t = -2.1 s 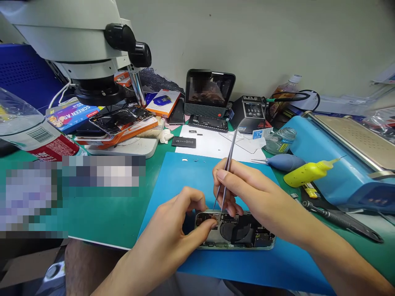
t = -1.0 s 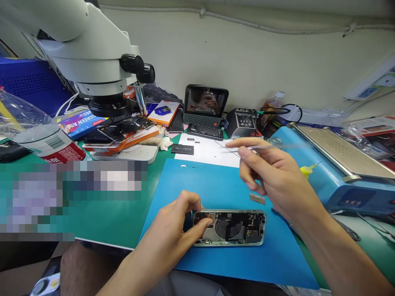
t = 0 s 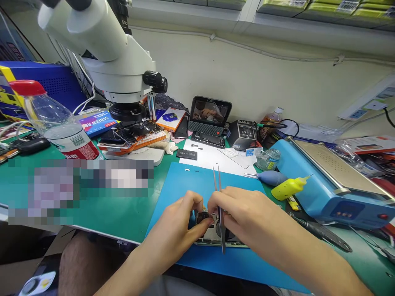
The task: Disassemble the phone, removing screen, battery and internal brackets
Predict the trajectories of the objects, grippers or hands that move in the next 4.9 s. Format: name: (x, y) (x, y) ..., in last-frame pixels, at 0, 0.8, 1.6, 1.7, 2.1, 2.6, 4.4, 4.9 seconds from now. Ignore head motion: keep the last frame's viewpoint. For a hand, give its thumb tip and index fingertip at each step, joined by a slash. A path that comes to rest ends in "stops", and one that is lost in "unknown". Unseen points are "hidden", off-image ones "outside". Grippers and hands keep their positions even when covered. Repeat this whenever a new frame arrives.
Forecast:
opened phone chassis: (223, 230) (225, 232) (232, 232) (236, 230) (228, 223) (225, 221) stops
metal tweezers: (220, 210) (214, 202) (215, 206) (215, 201) (225, 147) hidden (312, 224) (335, 223)
left hand: (203, 215)/(199, 213) (202, 218)/(203, 217) (211, 220)/(206, 231) (211, 221)/(206, 233) (206, 215)/(211, 208) (202, 208)/(205, 205) (205, 176)/(203, 180) (197, 214)/(198, 199)
right hand: (228, 210)/(217, 219) (222, 214)/(212, 212) (222, 220)/(210, 210) (223, 215)/(209, 207) (212, 154)/(213, 149) unknown

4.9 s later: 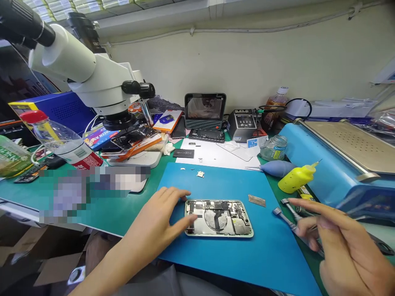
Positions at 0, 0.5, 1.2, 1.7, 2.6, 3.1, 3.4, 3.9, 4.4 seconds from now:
opened phone chassis: (218, 219) (216, 221) (212, 228) stops
metal tweezers: (346, 215) (336, 224) (327, 233) (334, 242) (334, 242) hidden hidden hidden hidden
dark gray precision screwdriver: (309, 215) (309, 215) (309, 215) (309, 215) (327, 209) (311, 214) (311, 214) (307, 206) (278, 205)
left hand: (189, 212)/(191, 196) (194, 235)/(194, 203) (192, 239)/(192, 209) (190, 242)/(193, 211) (194, 238)/(195, 208) stops

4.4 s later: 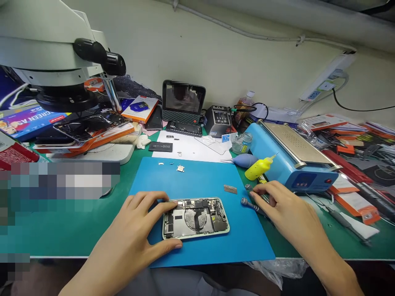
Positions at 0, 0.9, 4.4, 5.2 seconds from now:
opened phone chassis: (196, 219) (195, 219) (193, 227) (198, 224)
dark gray precision screwdriver: (264, 194) (276, 183) outside (181, 185)
left hand: (175, 233)/(177, 204) (176, 234)/(177, 204) (169, 242)/(173, 212) (169, 214)/(168, 209)
right hand: (253, 191)/(255, 193) (270, 191)/(263, 179) outside (183, 190)/(186, 165)

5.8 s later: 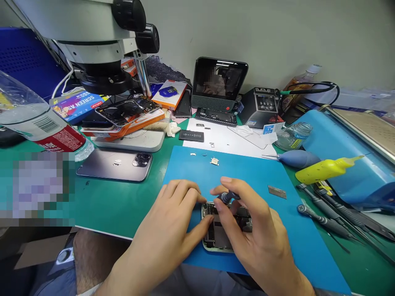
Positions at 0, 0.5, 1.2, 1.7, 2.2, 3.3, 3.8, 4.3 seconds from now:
dark gray precision screwdriver: (226, 197) (231, 196) (267, 195) outside outside (356, 231) (323, 211) (344, 223)
left hand: (204, 211)/(205, 209) (206, 211)/(207, 207) (209, 201)/(210, 207) (223, 155)/(224, 158) (222, 157)/(225, 162) (217, 269)/(218, 195) (220, 258)/(216, 190) (254, 178)/(254, 183)
right hand: (221, 203)/(222, 179) (229, 204)/(235, 173) (256, 201)/(286, 170) (391, 221)/outside (367, 223)/outside (362, 222)/(362, 195) (339, 204)/(328, 182) (368, 218)/(344, 190)

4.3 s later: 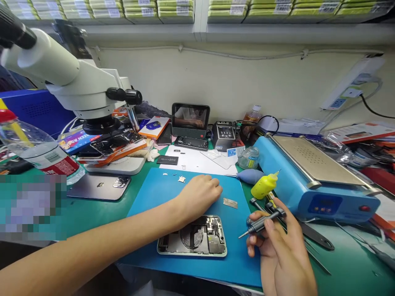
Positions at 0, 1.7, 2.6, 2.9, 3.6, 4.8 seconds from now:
dark gray precision screwdriver: (263, 223) hidden (266, 226) (266, 225) (269, 224) (247, 239)
blue-gray precision screwdriver: (251, 223) (251, 223) (251, 223) (251, 223) (251, 223) (236, 201)
left hand: (212, 192)/(213, 197) (153, 178)/(155, 181) (181, 178)/(178, 179) (172, 173)/(167, 181) (159, 215)/(167, 213) (158, 214)/(167, 215)

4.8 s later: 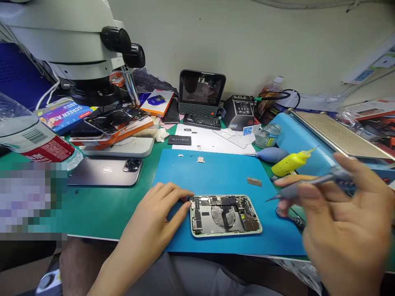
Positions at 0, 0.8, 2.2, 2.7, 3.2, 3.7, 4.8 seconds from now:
blue-gray precision screwdriver: (309, 186) (209, 190) (210, 192) (205, 196) (203, 202) (207, 198) (196, 216)
left hand: (186, 200)/(194, 199) (187, 202)/(194, 197) (191, 209)/(193, 212) (189, 206)/(191, 211) (189, 206)/(190, 212) (191, 210)/(193, 214) (191, 209)/(191, 214)
right hand: (302, 179)/(323, 154) (206, 198)/(211, 172) (206, 200)/(214, 170) (202, 207)/(205, 176) (208, 213)/(204, 184) (205, 205)/(209, 178) (194, 222)/(188, 202)

